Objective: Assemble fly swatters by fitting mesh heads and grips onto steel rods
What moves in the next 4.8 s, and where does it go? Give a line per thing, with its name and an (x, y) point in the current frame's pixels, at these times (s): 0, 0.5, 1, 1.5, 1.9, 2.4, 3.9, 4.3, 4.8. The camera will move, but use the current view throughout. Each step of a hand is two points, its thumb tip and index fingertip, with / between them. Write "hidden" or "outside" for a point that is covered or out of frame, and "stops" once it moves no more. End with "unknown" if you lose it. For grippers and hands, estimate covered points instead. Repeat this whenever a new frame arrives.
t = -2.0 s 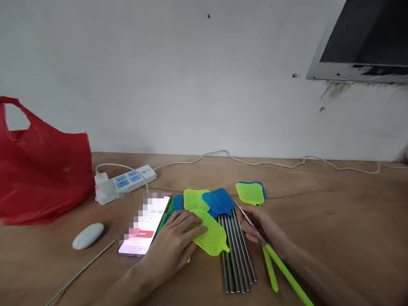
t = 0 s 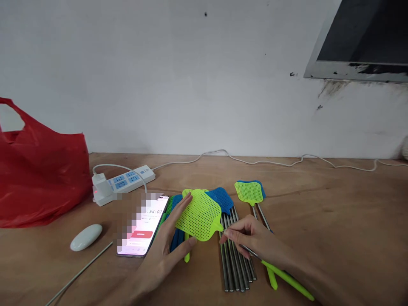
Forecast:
lime green mesh head: (200, 215) (208, 199) (256, 189) (252, 196) (255, 192) (255, 191) (250, 197) (251, 196) (260, 191)
steel rod with lime green grip: (265, 263) (262, 257) (212, 238) (204, 249) (204, 249) (204, 249) (197, 241) (198, 241) (212, 238)
left hand: (193, 235)/(190, 198) (186, 218)/(178, 191) (208, 236)/(207, 248) (216, 250)/(200, 267) (214, 246)/(200, 266) (214, 245)/(199, 265) (209, 241)/(201, 259) (209, 241)/(202, 257) (210, 248)/(195, 266)
right hand: (222, 229)/(219, 249) (227, 215)/(228, 227) (236, 204)/(234, 207) (232, 218)/(234, 215) (238, 211)/(240, 208) (238, 208)/(240, 207) (239, 206)/(228, 209) (239, 205)/(228, 209) (254, 196)/(241, 203)

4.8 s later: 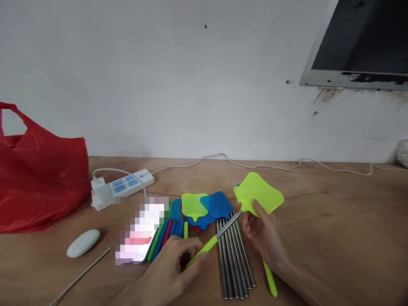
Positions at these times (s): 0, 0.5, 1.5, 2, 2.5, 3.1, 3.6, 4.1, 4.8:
lime green mesh head: (259, 195) (248, 178) (243, 197) stops
steel rod with lime green grip: (212, 242) (240, 242) (255, 245) (257, 253) stops
steel rod: hidden hidden (244, 251) (244, 251) (245, 252) (252, 252) (239, 216) (228, 217) (220, 225)
blue grip: hidden hidden hidden hidden hidden (187, 238) (185, 245) stops
left hand: (209, 253)/(195, 272) (208, 248)/(195, 271) (194, 236)/(198, 237) (186, 228)/(183, 220) (186, 225)/(183, 223) (199, 238)/(205, 230) (199, 240)/(206, 233) (199, 242)/(203, 236) (201, 237)/(203, 239)
right hand: (253, 200)/(240, 207) (242, 204)/(237, 213) (247, 212)/(254, 222) (230, 223)/(223, 209) (240, 222)/(234, 215) (244, 227)/(240, 216) (248, 198)/(251, 194) (243, 202)/(246, 201) (229, 218)/(227, 219)

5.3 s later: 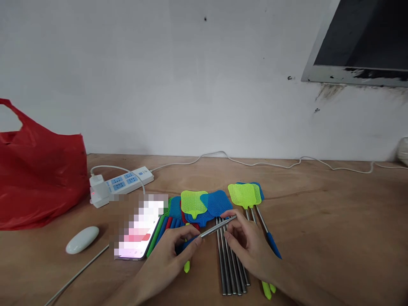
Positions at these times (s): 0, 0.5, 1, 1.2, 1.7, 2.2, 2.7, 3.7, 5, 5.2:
steel rod: (215, 227) (212, 217) (211, 220) (213, 221) (214, 226) (215, 226) (213, 231) (216, 238) (221, 228) (223, 226)
blue grip: (184, 246) (182, 242) (182, 247) (183, 248) (185, 250) (185, 253) (185, 255) hidden hidden hidden
blue mesh head: (216, 203) (216, 202) (220, 199) (225, 199) (242, 188) (246, 196) (243, 199) (250, 206) (259, 193) (259, 190)
left hand: (203, 237)/(201, 246) (203, 233)/(196, 249) (203, 235)/(200, 251) (204, 237)/(199, 255) (206, 242)/(198, 262) (208, 244)/(197, 264) (207, 244)/(196, 267) (210, 252)/(199, 275) (209, 248)/(195, 276) (210, 246)/(195, 273)
right hand: (225, 234)/(220, 222) (228, 219)/(222, 209) (236, 214)/(225, 209) (238, 209)/(235, 211) (238, 203)/(244, 207) (235, 207)/(239, 205) (231, 215)/(232, 216) (225, 224)/(223, 229) (241, 206)/(243, 208) (248, 200)/(246, 208)

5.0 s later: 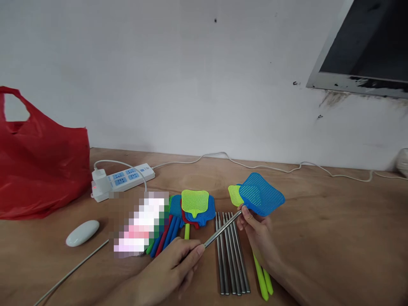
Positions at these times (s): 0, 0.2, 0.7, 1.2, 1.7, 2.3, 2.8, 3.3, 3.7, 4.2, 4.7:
steel rod: (222, 228) (224, 225) (227, 226) (222, 225) (215, 231) (224, 220) (222, 222) (248, 225) (248, 233) hidden hidden
blue grip: hidden hidden (186, 253) (185, 255) (185, 255) (191, 248) (193, 250) (259, 269) (255, 270) stops
blue mesh head: (261, 195) (262, 192) (269, 193) (259, 193) (250, 200) (256, 193) (256, 193) (241, 178) (242, 192) stops
lime green grip: (187, 232) (187, 232) (187, 232) (187, 232) (187, 232) (187, 232) (187, 232) (187, 232) (187, 232) (187, 232) (189, 247)
left hand: (210, 246)/(194, 273) (211, 245)/(195, 270) (210, 248)/(195, 274) (206, 245)/(194, 273) (210, 246)/(193, 270) (208, 241)/(199, 266) (209, 239)/(200, 270) (205, 238)/(200, 261) (204, 239)/(190, 260) (192, 228)/(194, 224) (193, 234)/(184, 240)
right hand: (242, 207)/(244, 209) (250, 201)/(247, 209) (263, 200)/(261, 215) (249, 203)/(257, 226) (240, 212)/(245, 238) (248, 200)/(245, 219) (234, 212)/(227, 212) (240, 201)/(245, 213) (244, 209)/(252, 221) (238, 216)/(243, 224) (239, 229)/(245, 235)

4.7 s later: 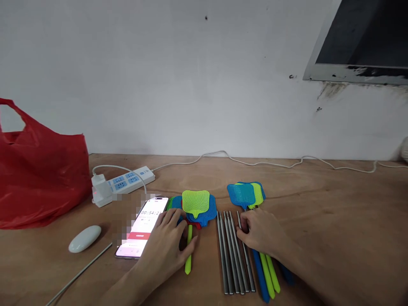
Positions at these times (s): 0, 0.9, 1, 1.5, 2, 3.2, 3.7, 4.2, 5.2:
steel rod: (246, 252) (243, 209) (240, 212) (231, 220) (236, 212) (235, 211) (234, 213) (235, 214) (228, 240)
lime green grip: (189, 249) (200, 246) (200, 245) (198, 243) (214, 254) (265, 256) (265, 256) (265, 257) (273, 269)
lime green mesh head: (196, 202) (196, 202) (196, 202) (196, 202) (196, 202) (198, 212) (201, 230) (199, 243) (187, 210)
left hand: (195, 236)/(185, 242) (209, 239)/(205, 250) (208, 238)/(204, 250) (208, 238)/(203, 248) (204, 235)/(203, 246) (197, 233)/(201, 215) (202, 249)/(203, 213) (205, 248)/(204, 214) (179, 204)/(180, 195)
right hand: (241, 228)/(247, 234) (251, 194)/(251, 203) (248, 196)/(248, 205) (231, 214)/(229, 219) (236, 209)/(231, 217) (233, 206)/(228, 217) (232, 208)/(227, 221) (231, 208)/(227, 220) (223, 235)/(219, 255)

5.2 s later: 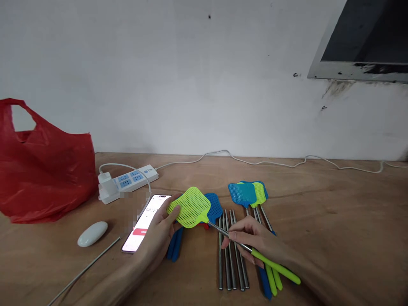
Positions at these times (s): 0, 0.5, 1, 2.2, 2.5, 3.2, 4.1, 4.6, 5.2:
steel rod: (231, 237) (231, 234) (232, 233) (241, 218) (234, 216) (224, 222) (222, 231) (223, 226) (224, 225)
lime green grip: (275, 266) (275, 265) (274, 265) (266, 269) (204, 235) (199, 242) hidden hidden hidden
lime green mesh head: (190, 207) (190, 208) (190, 205) (220, 180) (275, 197) (258, 199) (260, 203) (261, 193) (262, 193)
left hand: (183, 202)/(183, 193) (185, 203)/(184, 193) (188, 207)/(180, 190) (181, 202)/(185, 201) (208, 227)/(208, 242) (213, 238)/(203, 255) (217, 245)/(201, 264) (214, 241)/(203, 261) (212, 243)/(199, 261)
right hand: (225, 232)/(222, 251) (226, 229)/(222, 249) (225, 228)/(220, 244) (236, 208)/(231, 220) (235, 209)/(229, 214) (235, 208)/(233, 213) (234, 218)/(230, 221) (239, 207)/(236, 211) (247, 201)/(241, 205)

